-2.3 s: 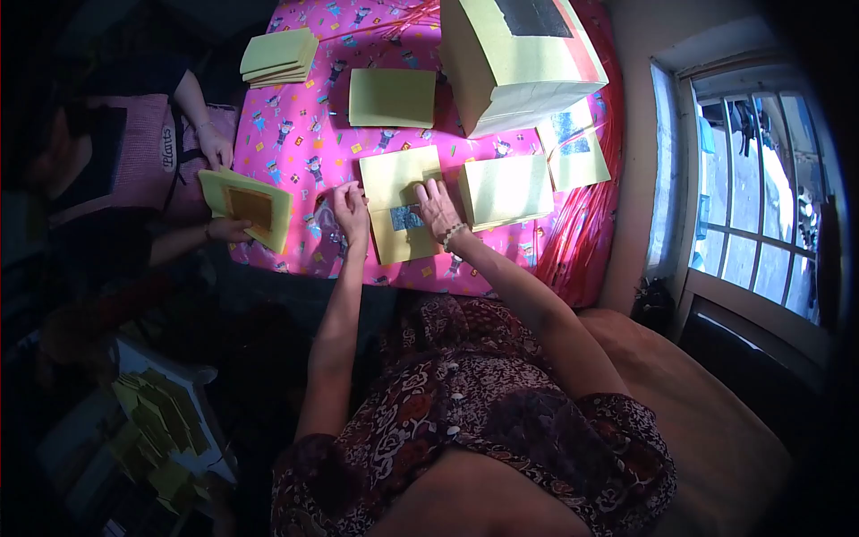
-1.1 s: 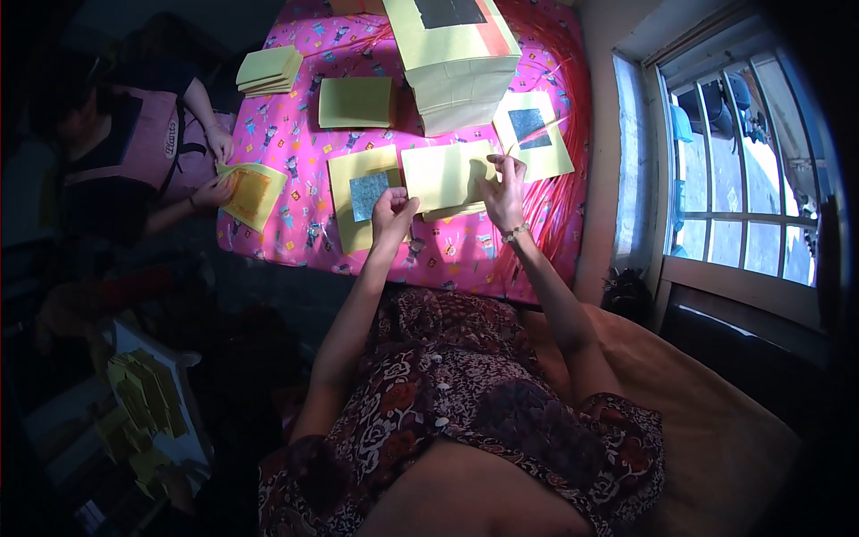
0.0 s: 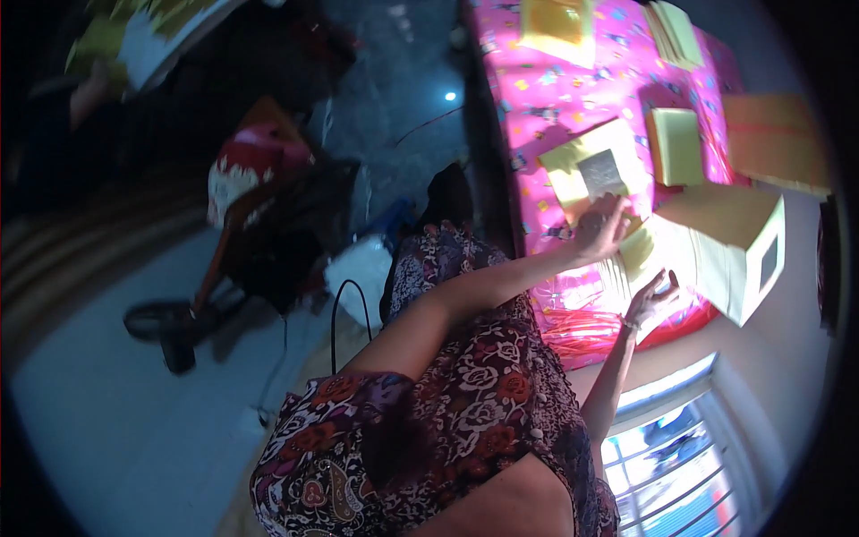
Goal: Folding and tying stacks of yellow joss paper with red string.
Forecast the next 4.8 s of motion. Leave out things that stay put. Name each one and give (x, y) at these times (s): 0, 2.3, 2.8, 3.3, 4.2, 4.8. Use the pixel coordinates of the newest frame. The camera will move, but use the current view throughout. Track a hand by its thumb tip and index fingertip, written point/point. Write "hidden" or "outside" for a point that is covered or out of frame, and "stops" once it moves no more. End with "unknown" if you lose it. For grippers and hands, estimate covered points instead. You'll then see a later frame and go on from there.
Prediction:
folded yellow joss paper bundle: (647, 251) (664, 316) (664, 316) (664, 316) hidden hidden
stack of folded yellow joss paper: (634, 264) (634, 264) (634, 264) (634, 264) (665, 284) (661, 284)
left hand: (625, 221)/(627, 204) (548, 209)/(559, 198) (563, 203)/(572, 201) (615, 183)/(622, 177) (666, 284)/(663, 277) (656, 278)/(655, 269)
right hand: (663, 270)/(672, 273) (455, 323)/(450, 322) (487, 357)/(486, 359) (683, 352)/(676, 351) (672, 316)/(670, 313) (669, 315)/(661, 312)

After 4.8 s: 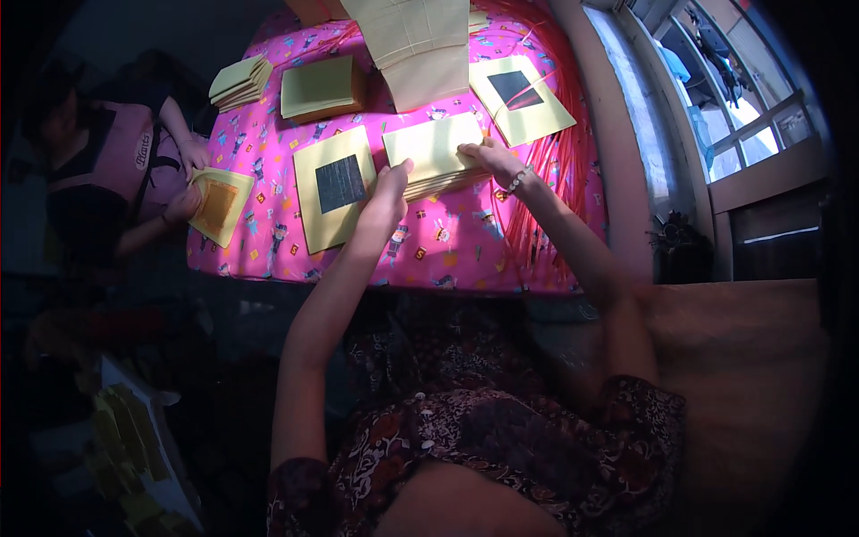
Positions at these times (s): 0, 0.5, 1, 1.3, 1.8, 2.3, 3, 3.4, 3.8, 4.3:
stack of folded yellow joss paper: (435, 153) (436, 150) (439, 144) (433, 143) (420, 149) (414, 149) (406, 149) (411, 144) (389, 137) (389, 137)
left hand: (407, 159)/(409, 159) (409, 150)/(415, 148) (382, 154)/(363, 143) (379, 194)/(370, 172) (387, 181)/(382, 164) (385, 189)/(378, 166) (380, 196)/(373, 165) (379, 199)/(370, 161) (325, 237)/(315, 208) (316, 244)/(311, 223)
right hand: (457, 144)/(462, 155) (463, 138)/(460, 145) (465, 136)/(466, 142) (462, 135)/(464, 142) (458, 135)/(461, 142) (454, 133)/(456, 143) (448, 133)/(451, 143) (447, 132)/(448, 141) (438, 109)/(462, 105) (345, 233)/(340, 216)

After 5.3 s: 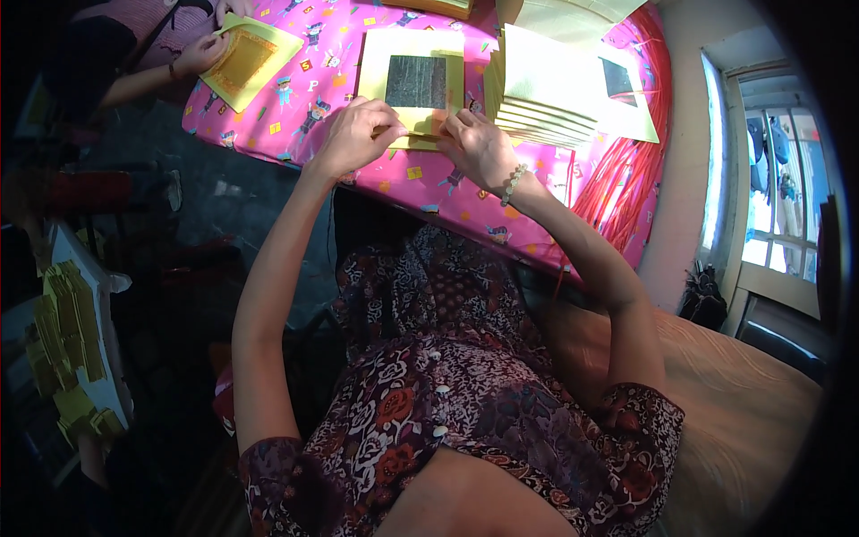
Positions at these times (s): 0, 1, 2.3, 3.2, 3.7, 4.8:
left hand: (403, 131)/(395, 127) (402, 144)/(399, 130) (400, 148)/(402, 128) (403, 136)/(400, 127) (402, 141)/(401, 121) (381, 130)/(383, 118)
right hand: (442, 142)/(448, 128) (443, 138)/(448, 131) (447, 143)/(449, 137) (446, 153)/(452, 131) (448, 136)/(453, 126) (457, 129)/(460, 117)

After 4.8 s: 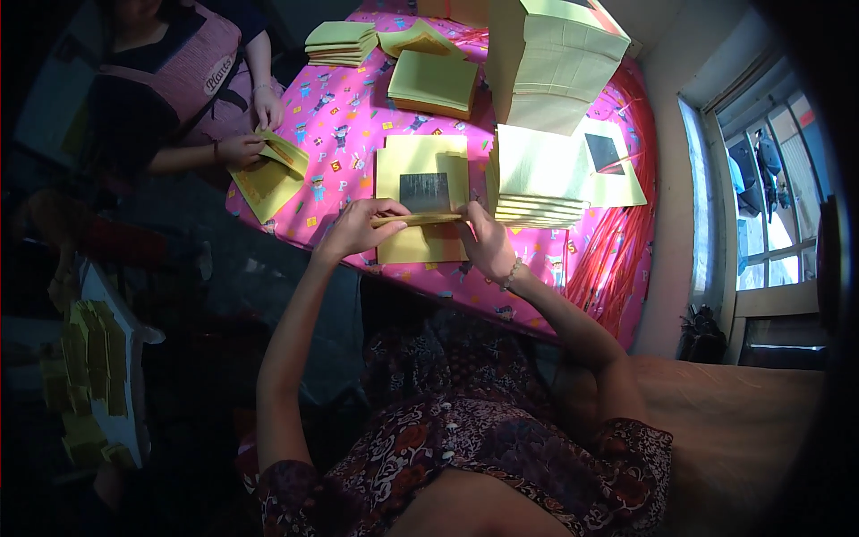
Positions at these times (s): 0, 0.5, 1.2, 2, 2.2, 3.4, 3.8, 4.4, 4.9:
folded yellow joss paper bundle: (423, 191) (415, 178) (420, 171) stops
left hand: (399, 226)/(400, 216) (386, 195)/(378, 191) (390, 179)/(378, 182) (387, 185)/(371, 174) (387, 184)/(372, 172) (398, 182)/(386, 180) (415, 189)/(399, 182) (412, 186)/(392, 180) (397, 182)/(385, 173)
right hand: (461, 223)/(462, 213) (451, 200)/(461, 187) (452, 184)/(464, 175) (453, 189)/(463, 177) (453, 188)/(464, 177) (447, 194)/(445, 187) (444, 196)/(444, 187) (439, 194)/(441, 190) (428, 198)/(426, 189)

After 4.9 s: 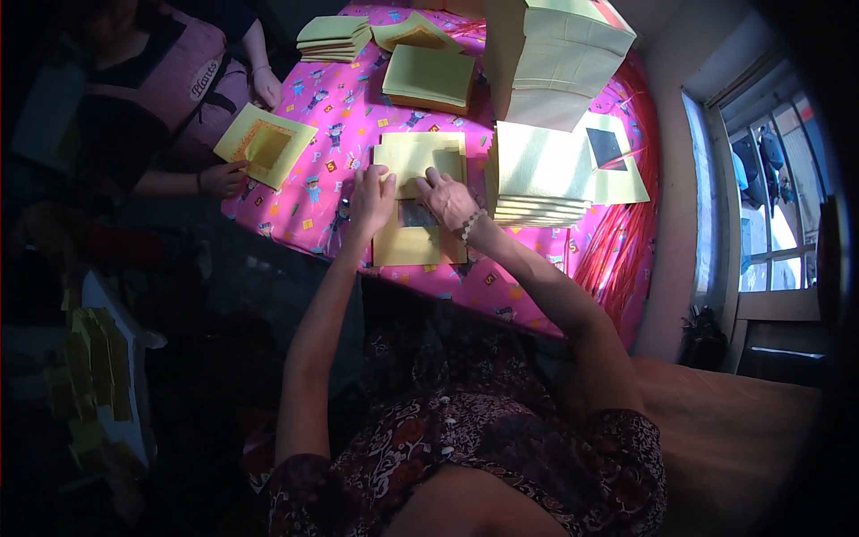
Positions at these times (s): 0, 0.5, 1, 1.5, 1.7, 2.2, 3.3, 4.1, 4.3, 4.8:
stack of folded yellow joss paper: (541, 170) (541, 170) (541, 170) (541, 170) (541, 170) (541, 170) (541, 170) (533, 188) (532, 189) (522, 198)
folded yellow joss paper bundle: (419, 169) (410, 162) (509, 121) (536, 159) (529, 169) (540, 158) (540, 158) hidden hidden hidden
left hand: (394, 179)/(381, 170) (365, 167)/(368, 164) (452, 140)/(453, 128) (497, 172)/(479, 153) (492, 177)/(476, 159) (482, 260)/(471, 210) (417, 247)/(434, 222) (512, 198)/(509, 222) (517, 183)/(509, 204) (491, 165)/(476, 166)
right hand: (426, 196)/(424, 186) (416, 189)/(417, 179) (561, 140)/(574, 121) (573, 171)/(584, 161) (565, 180)/(579, 170) (580, 181)/(591, 176) (436, 238)/(460, 199) (538, 166)/(541, 143) (535, 174)/(537, 164) (533, 198)/(540, 206)

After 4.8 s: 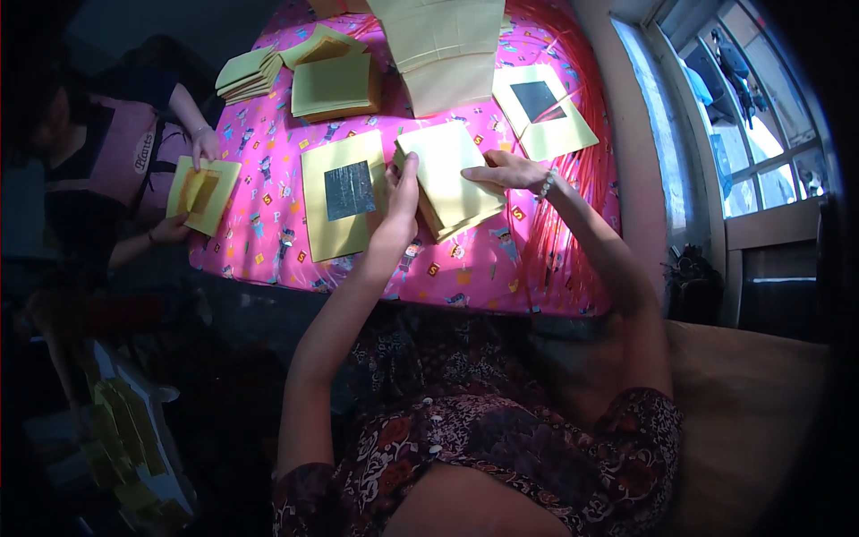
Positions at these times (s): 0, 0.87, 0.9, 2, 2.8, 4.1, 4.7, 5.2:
stack of folded yellow joss paper: (334, 87) (334, 87) (334, 87) (332, 88) (345, 91) (315, 125) (461, 135) (443, 147)
left hand: (412, 154)/(405, 158) (408, 148)/(399, 140) (407, 149)/(395, 140) (336, 112)/(346, 122) (340, 84)/(342, 94) (278, 138)/(295, 126) (427, 124)/(432, 127) (407, 141)/(414, 146)
right hand: (464, 175)/(481, 180) (458, 163)/(459, 162) (459, 163)/(459, 162) (354, 87)/(357, 57) (348, 80)/(367, 62) (321, 106)/(351, 80) (484, 117)/(470, 120) (459, 137)/(449, 144)

